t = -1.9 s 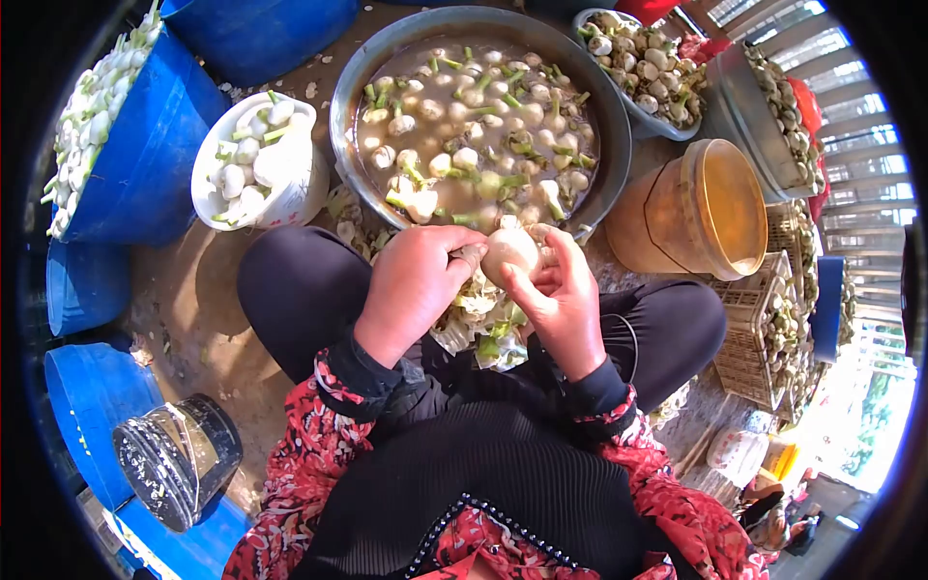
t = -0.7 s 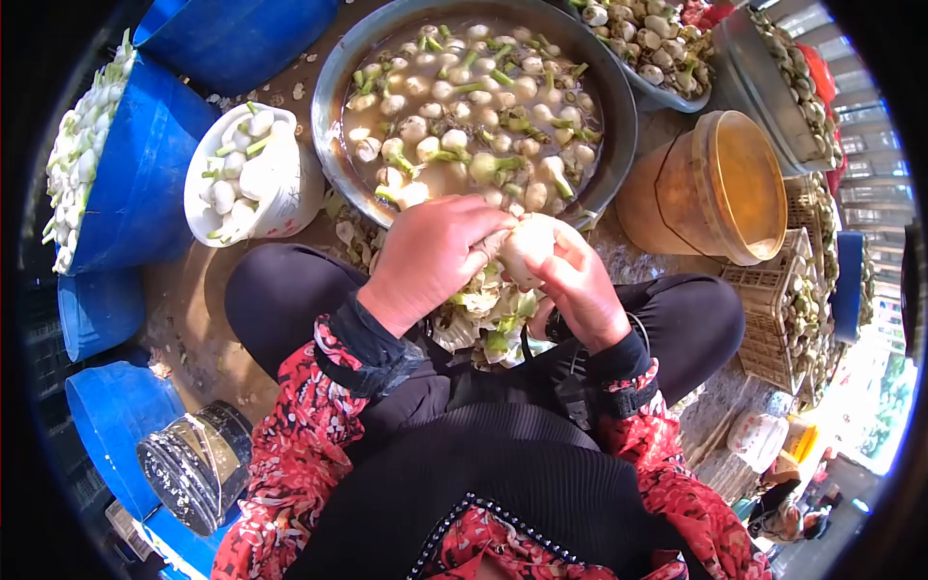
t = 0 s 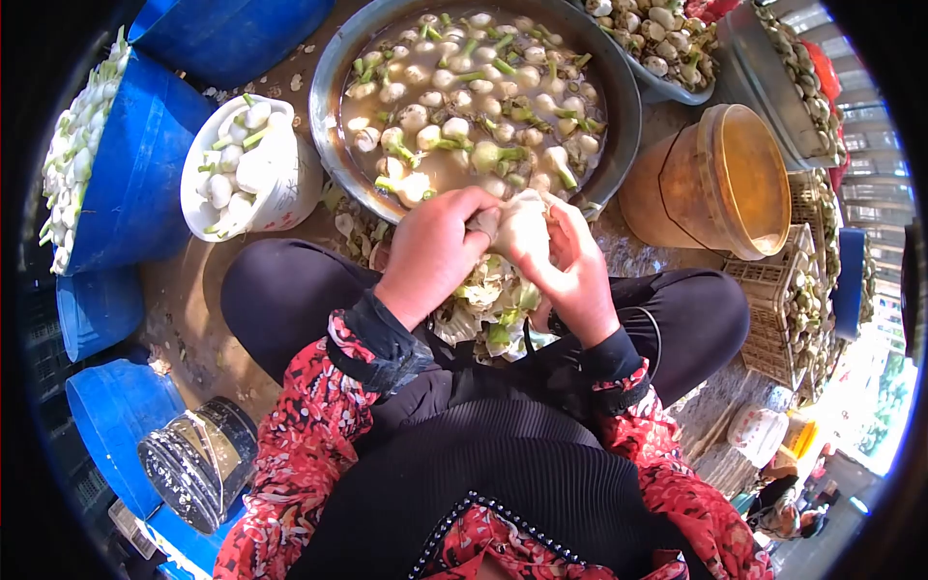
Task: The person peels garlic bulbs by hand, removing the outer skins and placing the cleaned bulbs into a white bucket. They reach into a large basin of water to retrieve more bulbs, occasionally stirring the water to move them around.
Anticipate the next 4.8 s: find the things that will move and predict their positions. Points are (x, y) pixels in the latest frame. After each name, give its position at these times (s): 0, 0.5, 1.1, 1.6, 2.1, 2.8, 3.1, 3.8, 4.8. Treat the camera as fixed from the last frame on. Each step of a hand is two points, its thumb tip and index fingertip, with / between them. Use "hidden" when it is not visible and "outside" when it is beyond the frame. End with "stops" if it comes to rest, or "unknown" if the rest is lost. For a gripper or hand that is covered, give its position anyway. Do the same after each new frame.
garlic bulb with green stem: (522, 229) (528, 218) (540, 225) (512, 224) (519, 248) (508, 232) (550, 220) (543, 220) (545, 190)
left hand: (487, 217)/(486, 210) (494, 224)/(497, 220) (470, 186)/(481, 181) (518, 255)/(514, 180) (514, 279)/(523, 180) (509, 217)/(524, 188) (419, 158)/(437, 139) (506, 246)/(490, 233) (504, 222)/(509, 188)
right hand: (514, 264)/(535, 193) (520, 243)/(561, 203) (576, 219)/(543, 211) (550, 225)/(534, 216) (557, 211)/(558, 203) (532, 266)/(533, 240) (585, 247)/(604, 220) (593, 203)/(588, 201) (591, 222)/(574, 208)

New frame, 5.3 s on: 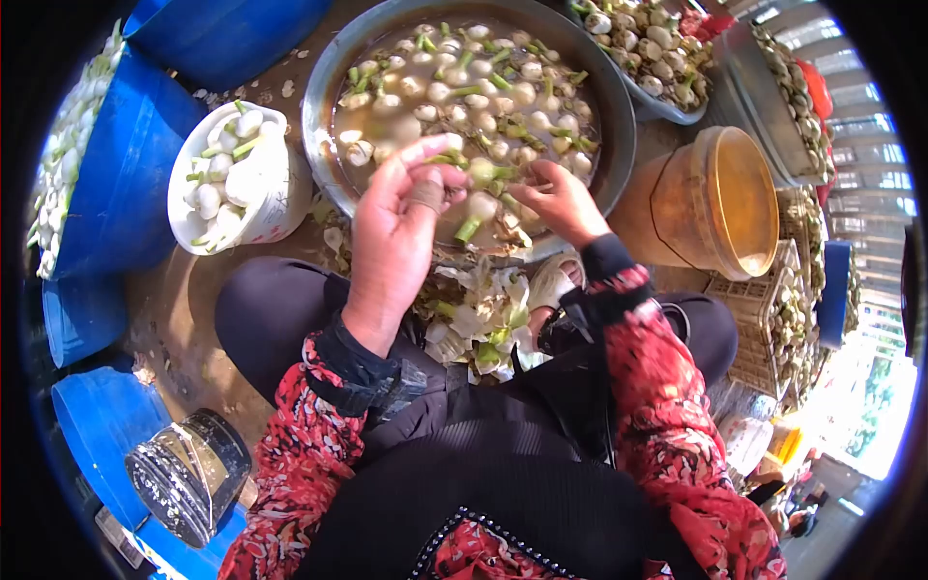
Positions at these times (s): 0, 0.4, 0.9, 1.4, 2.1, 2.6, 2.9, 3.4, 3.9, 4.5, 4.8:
garlic bulb with green stem: (483, 170) (482, 174) (473, 172) (490, 192) (486, 212) (496, 228) (480, 236) (505, 203) (496, 208) (491, 205) (498, 201)
left hand: (436, 172)/(444, 145) (432, 173)/(433, 151) (435, 178)/(419, 146) (483, 232)/(472, 156) (451, 211)/(450, 209) (462, 199)/(472, 213) (456, 202)/(470, 209) (456, 191)/(473, 189) (448, 185)/(466, 181) (452, 195)/(459, 186) (430, 183)/(441, 172)
right hand: (522, 186)/(531, 172) (499, 183)/(510, 178) (501, 175)/(503, 171) (503, 206)/(512, 162) (485, 233)/(511, 181) (489, 265)/(513, 203) (491, 267)/(487, 226) (521, 208)/(540, 159) (472, 242)/(533, 159) (513, 197)/(530, 165) (533, 193)/(542, 181)

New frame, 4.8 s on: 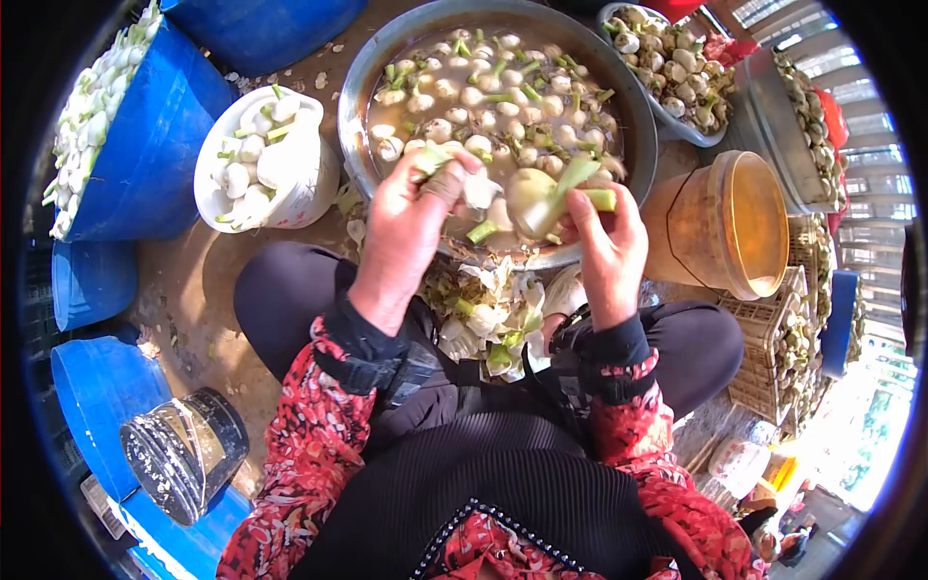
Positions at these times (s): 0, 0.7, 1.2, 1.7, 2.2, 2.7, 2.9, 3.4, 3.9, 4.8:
garlic bulb with green stem: (535, 200) (547, 204) (524, 227) (523, 216) (514, 224) (544, 225) (538, 226) (547, 224) (269, 129) (234, 176)
left hand: (473, 178)/(483, 169) (444, 158)/(469, 157) (493, 249)/(480, 183) (469, 218)/(470, 200) (459, 232)/(455, 218) (448, 245)/(436, 229) (488, 249)/(465, 160) (477, 282)/(495, 259) (446, 284)/(451, 251) (438, 183)/(411, 140)
right hand: (564, 197)/(573, 187) (605, 203)/(601, 190) (558, 259)/(568, 233) (558, 263)/(569, 240) (564, 251)/(563, 234) (591, 265)/(593, 253) (584, 259)/(585, 243) (585, 206)/(575, 187) (324, 80)/(319, 72) (504, 150)/(500, 142)

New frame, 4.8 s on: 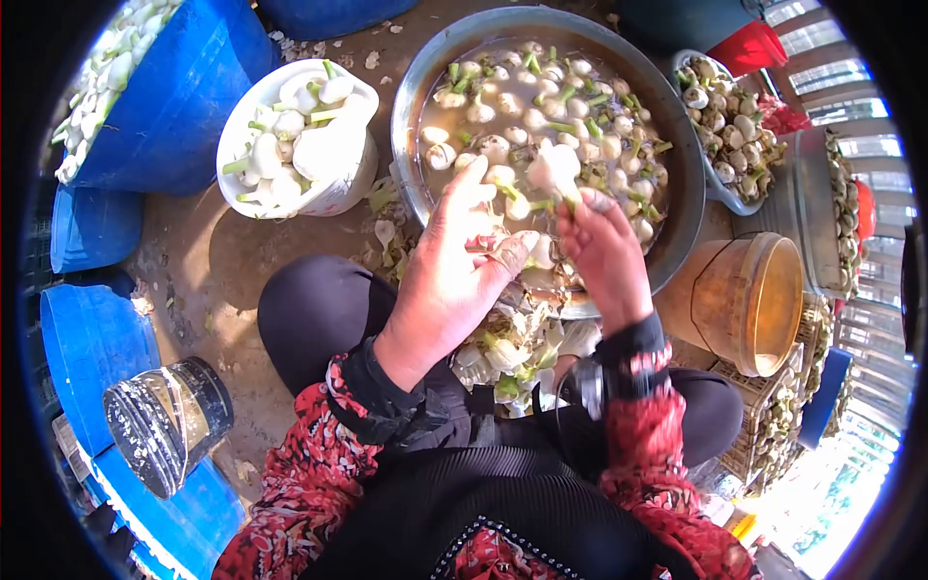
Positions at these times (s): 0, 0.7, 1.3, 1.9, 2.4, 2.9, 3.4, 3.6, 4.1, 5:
garlic bulb with green stem: (555, 170) (576, 296) (583, 290) (609, 298) (586, 325) (577, 310) (612, 315) (624, 327) (792, 342) hidden
left hand: (520, 245)/(496, 184) (540, 286)/(554, 263) (547, 297)/(550, 284) (545, 345)/(542, 335) (544, 345)/(568, 313) (537, 313)/(549, 287) (554, 296)/(563, 286) (560, 280)/(574, 266) (619, 315)/(624, 298) (575, 267)/(565, 195)
right hand: (580, 209)/(575, 196) (571, 327)/(596, 262) (588, 324)/(609, 259) (606, 316)/(614, 264) (570, 350)/(596, 279) (587, 355)/(609, 280) (609, 346)/(625, 294) (645, 351)/(620, 305) (782, 372)/(773, 327) (629, 246)/(626, 239)

